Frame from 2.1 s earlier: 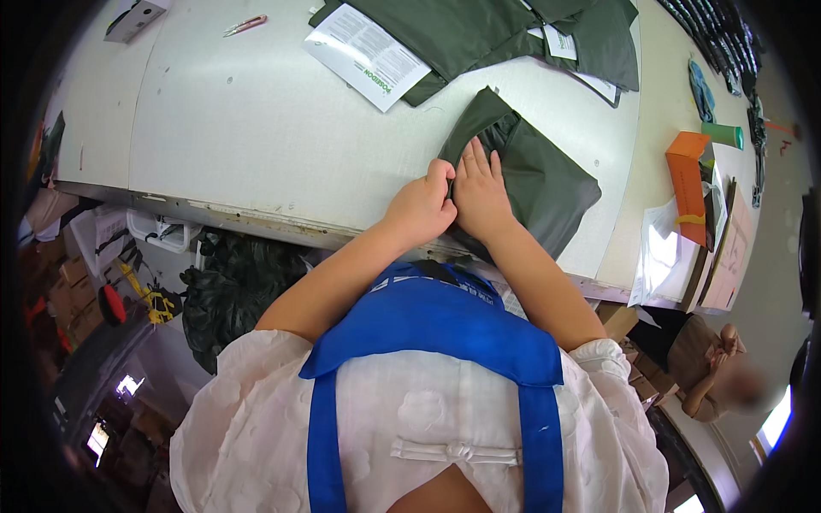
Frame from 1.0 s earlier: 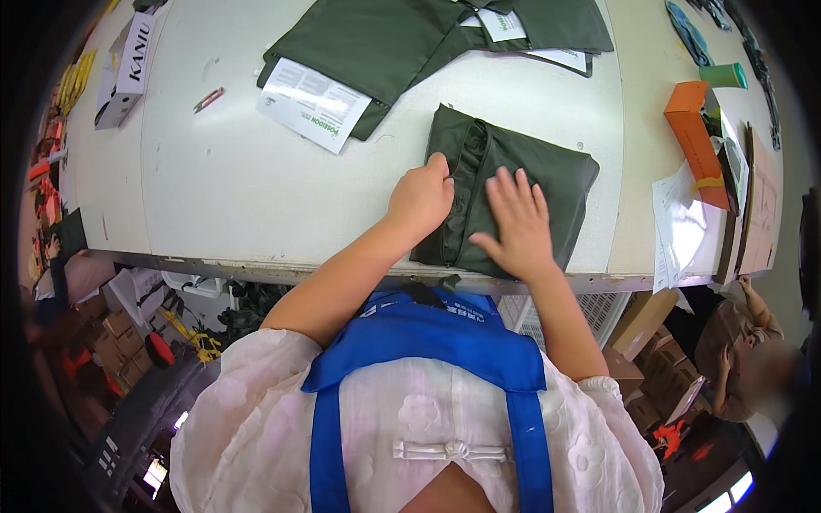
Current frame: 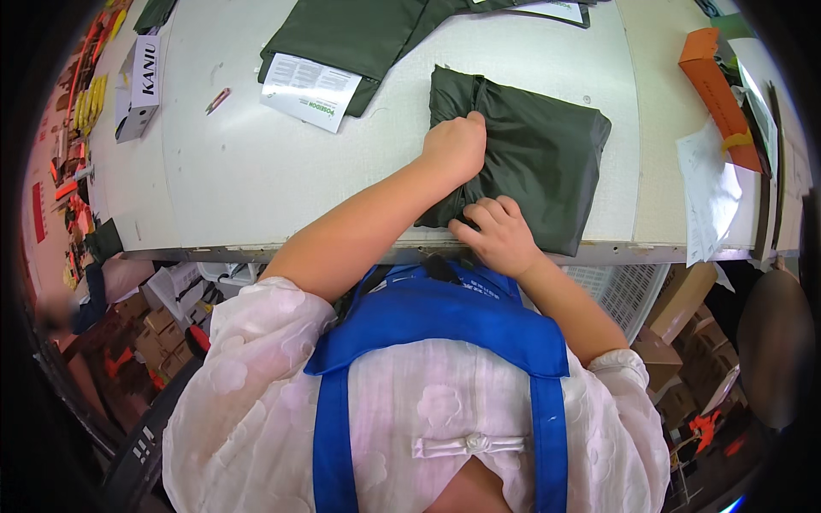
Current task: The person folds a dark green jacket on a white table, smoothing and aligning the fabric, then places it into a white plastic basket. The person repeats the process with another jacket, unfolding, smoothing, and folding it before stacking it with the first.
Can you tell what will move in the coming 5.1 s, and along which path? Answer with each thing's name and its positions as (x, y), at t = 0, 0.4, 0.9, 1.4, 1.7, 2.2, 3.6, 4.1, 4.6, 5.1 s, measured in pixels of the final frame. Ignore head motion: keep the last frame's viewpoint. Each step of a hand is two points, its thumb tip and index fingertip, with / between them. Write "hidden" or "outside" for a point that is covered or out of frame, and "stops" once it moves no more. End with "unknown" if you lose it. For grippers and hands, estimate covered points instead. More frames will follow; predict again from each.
dark green packed pouch with printed label: (516, 160) (515, 158) (519, 149) (511, 153) (490, 171) (483, 190) (491, 201) (487, 198) (468, 185) (487, 171)
left hand: (468, 140)/(467, 133) (467, 136)/(463, 132) (450, 187)/(438, 160) (439, 207)/(420, 172) (417, 228)/(401, 192) (418, 136)/(428, 132) (441, 168)/(427, 148) (436, 165)/(424, 144) (436, 186)/(431, 144) (444, 184)/(458, 149)
right hand: (469, 233)/(461, 225) (465, 207)/(464, 201) (455, 189)/(459, 183) (467, 114)/(474, 113) (442, 128)/(448, 126) (486, 130)/(508, 133) (464, 209)/(463, 199) (480, 141)/(487, 121) (484, 197)/(526, 162) (420, 239)/(506, 199)

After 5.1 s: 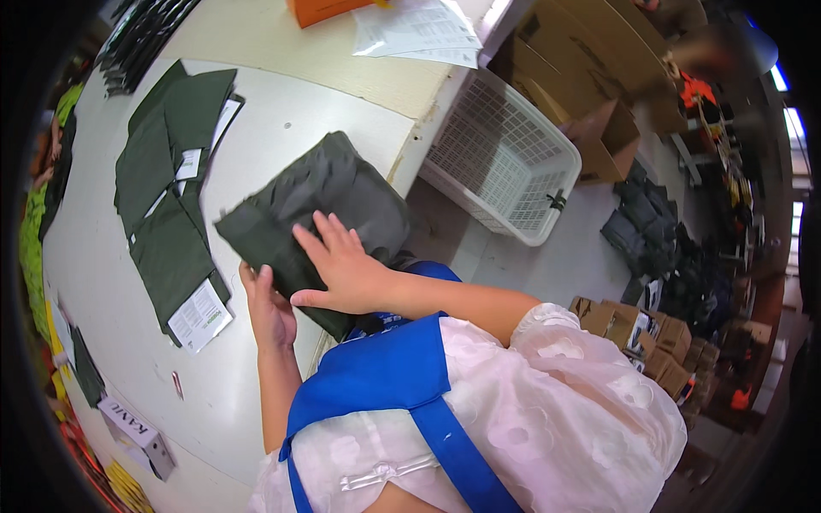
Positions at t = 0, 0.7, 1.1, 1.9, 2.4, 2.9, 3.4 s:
dark green packed pouch with printed label: (316, 228) (520, 182) (508, 174) stops
dark green hooded jacket: hidden hidden hidden hidden hidden (398, 461) (390, 441)
left hand: (265, 264)/(261, 242) (443, 236)/(434, 208) (433, 255)/(421, 238) (424, 407)/(422, 431) (388, 426)/(392, 448) (410, 427)/(395, 426) (382, 453)/(405, 470)
right hand: (301, 301)/(305, 225) (584, 182)/(572, 171) (570, 177)/(571, 176) (414, 267)/(410, 261) (401, 326)/(399, 319) (367, 419)/(382, 401) (403, 407)/(396, 406)

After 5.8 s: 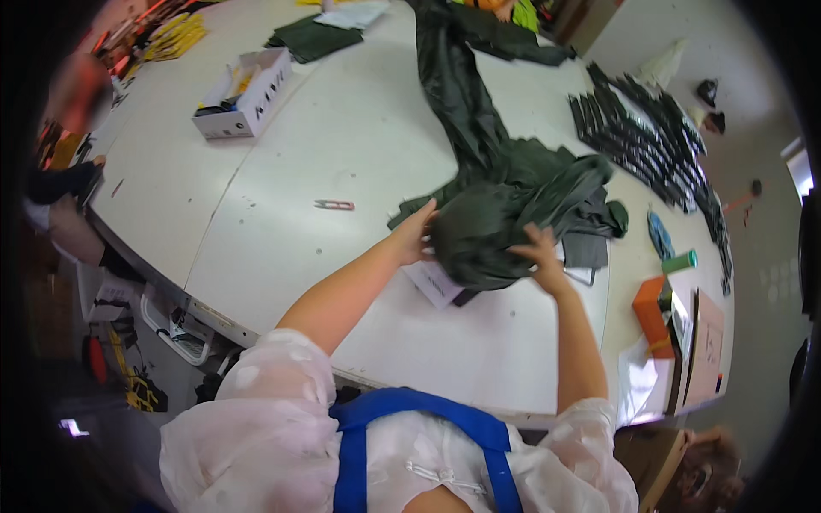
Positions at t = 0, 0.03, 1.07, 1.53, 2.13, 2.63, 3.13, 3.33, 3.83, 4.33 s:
dark green hooded jacket: (500, 180) (496, 190) (471, 235) (466, 234) (456, 241) (468, 238) (467, 241) (476, 218) (486, 220) (484, 219)
red thread snips: (335, 205) (335, 205) (335, 205) (335, 205) (279, 212) stops
left hand: (442, 198)/(444, 209) (437, 220)/(437, 231) (467, 273)/(477, 266) (340, 190)/(326, 168) (300, 240)/(295, 210) (399, 265)/(402, 233) (416, 340)/(430, 316) (442, 298)/(456, 267) (436, 338)/(442, 309) (456, 336)/(475, 331)
right hand: (544, 262)/(532, 237) (522, 287)/(499, 270) (544, 298)/(556, 305) (588, 304)/(605, 298) (482, 280)/(501, 265) (557, 272)/(562, 255) (452, 363)/(468, 330) (483, 306)/(491, 283) (453, 345)/(464, 315) (497, 309)/(503, 274)

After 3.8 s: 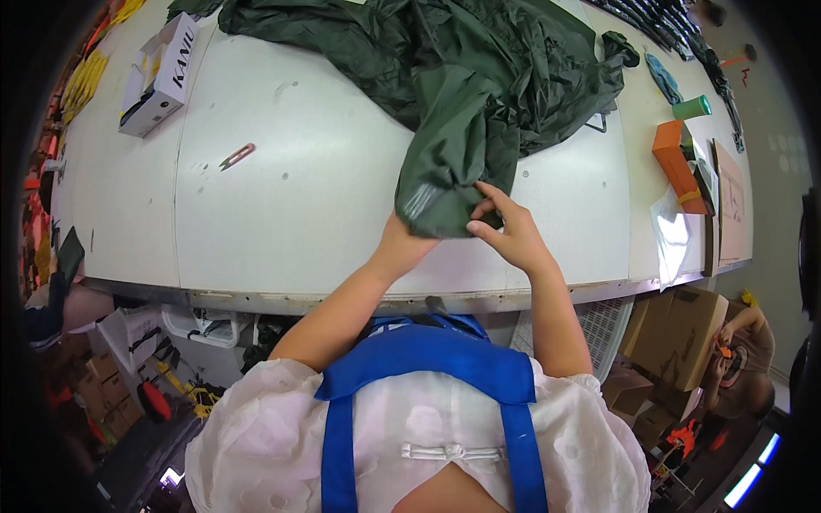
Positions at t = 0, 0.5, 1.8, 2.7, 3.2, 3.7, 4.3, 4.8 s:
dark green hooded jacket: (468, 71) (464, 65) (460, 118) (459, 124) (469, 126) (458, 122) (451, 134) (455, 138)
left hand: (449, 227)/(446, 189) (471, 219)/(493, 208) (388, 270)/(382, 259) (392, 204)/(393, 181) (415, 190)/(414, 184) (421, 192)/(417, 187) (383, 273)/(386, 264) (387, 237)/(378, 243)
right hand: (472, 230)/(476, 191) (513, 173)/(509, 128) (556, 254)/(554, 244) (530, 235)/(541, 217) (423, 192)/(423, 184) (436, 189)/(432, 190) (556, 283)/(546, 263) (475, 282)/(472, 269)

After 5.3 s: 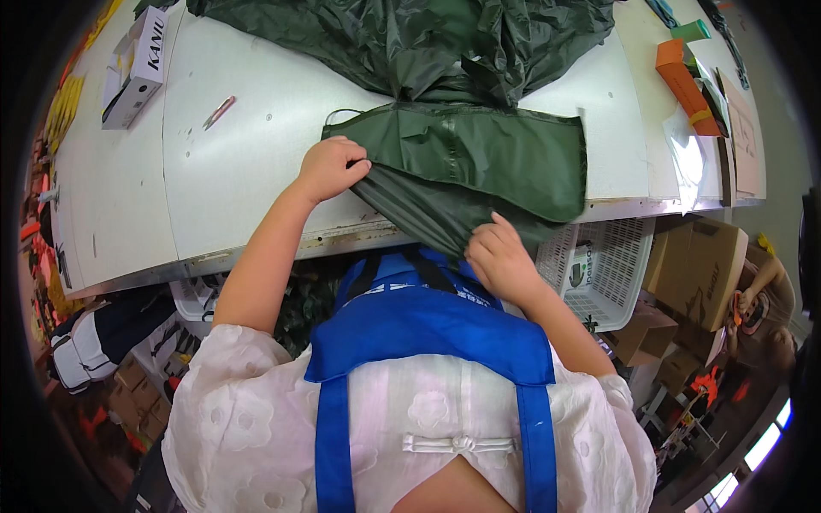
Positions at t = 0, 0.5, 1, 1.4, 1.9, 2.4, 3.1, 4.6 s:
dark green hooded jacket: (443, 51) (440, 47) (438, 42) (442, 45) (444, 45) (441, 50) (444, 37) (425, 37)
left hand: (365, 164)/(354, 169) (343, 176)/(322, 168) (450, 201)/(464, 168) (421, 165)/(433, 145) (444, 192)/(458, 166) (427, 190)/(448, 170) (445, 192)/(441, 178) (430, 171)/(440, 162)
right hand: (472, 261)/(473, 254) (427, 234)/(426, 193) (522, 199)/(560, 187) (442, 211)/(434, 173) (488, 105)/(497, 93) (469, 201)/(474, 189) (460, 215)/(461, 180) (539, 140)/(550, 132)

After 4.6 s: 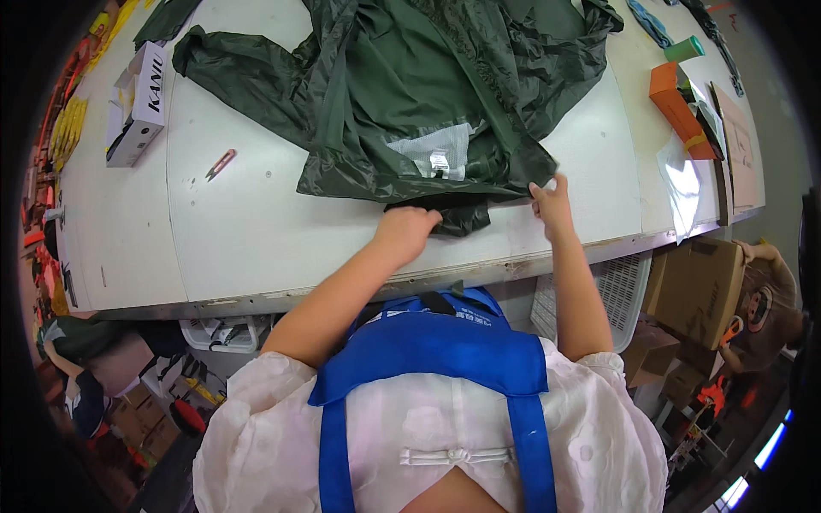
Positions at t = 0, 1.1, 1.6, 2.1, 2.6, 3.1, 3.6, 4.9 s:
left hand: (425, 228)/(434, 218) (414, 179)/(408, 175) (412, 199)/(408, 175) (401, 196)/(403, 180) (437, 180)/(438, 172) (470, 199)/(472, 189) (479, 198)/(474, 197) (371, 173)/(366, 173)
right hand: (531, 189)/(542, 178) (459, 180)/(466, 172) (469, 186)/(475, 178) (468, 201)/(468, 180) (468, 182)/(471, 174) (504, 192)/(497, 178) (501, 200)/(498, 190) (483, 198)/(487, 192)

